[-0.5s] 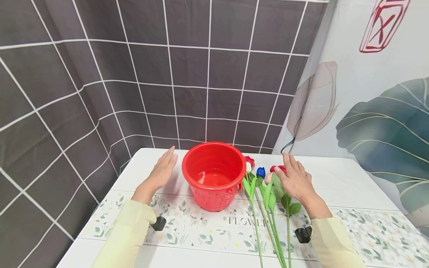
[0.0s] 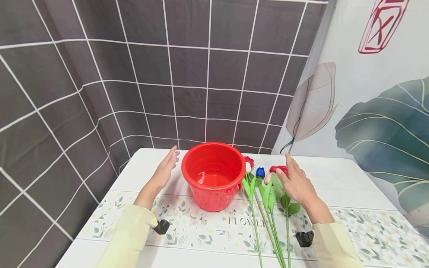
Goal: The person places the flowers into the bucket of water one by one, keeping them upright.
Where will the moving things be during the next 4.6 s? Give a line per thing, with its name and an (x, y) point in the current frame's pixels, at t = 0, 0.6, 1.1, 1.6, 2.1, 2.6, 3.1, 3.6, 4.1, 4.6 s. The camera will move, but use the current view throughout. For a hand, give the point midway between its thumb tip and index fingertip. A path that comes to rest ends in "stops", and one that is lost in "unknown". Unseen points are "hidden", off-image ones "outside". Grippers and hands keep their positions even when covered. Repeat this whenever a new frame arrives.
left hand: (178, 150) (185, 152) (188, 155) stops
right hand: (286, 161) (296, 167) (302, 177) (301, 186) (299, 198) (295, 207) (293, 212) (295, 217) (292, 223) (295, 215)

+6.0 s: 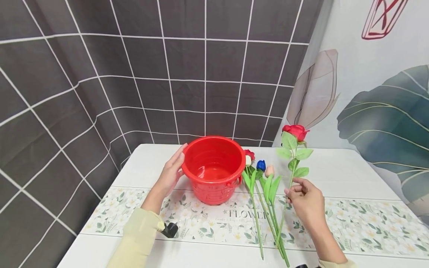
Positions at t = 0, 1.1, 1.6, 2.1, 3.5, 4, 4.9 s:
red rose with leafy stem: (294, 170) (287, 152) (281, 142) (276, 134) (265, 114) (261, 110) (247, 115)
right hand: (294, 184) (285, 164) (279, 155) (276, 148) (263, 124) (259, 118) (247, 125)

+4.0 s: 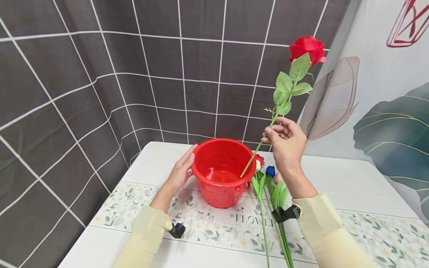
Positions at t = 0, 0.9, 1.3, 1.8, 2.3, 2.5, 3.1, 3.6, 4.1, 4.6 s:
red rose with leafy stem: (276, 115) (260, 120) (256, 122) (250, 126) (244, 130) (239, 133) (220, 143) stops
right hand: (273, 124) (260, 129) (256, 131) (251, 136) (245, 140) (243, 143) (249, 147) (266, 152) (283, 171) (291, 201)

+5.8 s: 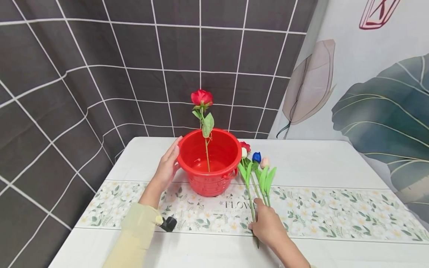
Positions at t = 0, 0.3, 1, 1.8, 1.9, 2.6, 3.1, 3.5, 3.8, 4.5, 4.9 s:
white tulip with green leaves: (248, 188) (248, 187) (251, 182) (261, 158) (262, 155) (265, 145) (265, 136) (263, 130) (262, 127) (255, 111) (251, 106)
right hand: (256, 214) (259, 212) (258, 205) (260, 186) (260, 182) (260, 172) (257, 163) (255, 158) (253, 155) (246, 140) (241, 134)

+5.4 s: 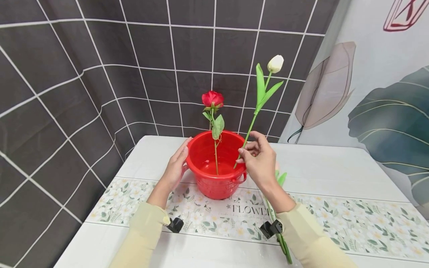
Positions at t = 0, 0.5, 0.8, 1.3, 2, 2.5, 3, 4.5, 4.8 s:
white tulip with green leaves: (256, 113) (245, 115) (238, 117) (230, 148) stops
red rose with leafy stem: (267, 203) (267, 203) (267, 203) (267, 203) (267, 203) (267, 203) (267, 203) (267, 203) (267, 190)
right hand: (246, 141) (240, 145) (237, 147) (232, 158) (252, 151) (267, 155) (276, 173) (273, 209) (272, 210)

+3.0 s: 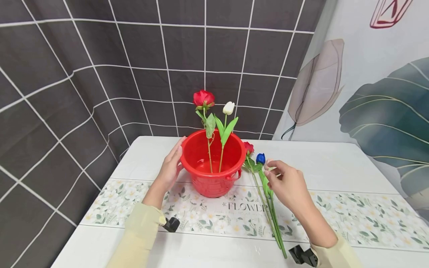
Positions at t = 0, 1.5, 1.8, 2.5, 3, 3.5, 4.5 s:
red rose with leafy stem: (257, 184) (257, 184) (256, 184) (253, 184) (251, 185) (254, 182) (264, 160)
right hand: (269, 169) (268, 205) (267, 206) (267, 204) (264, 208) (266, 201) (268, 183)

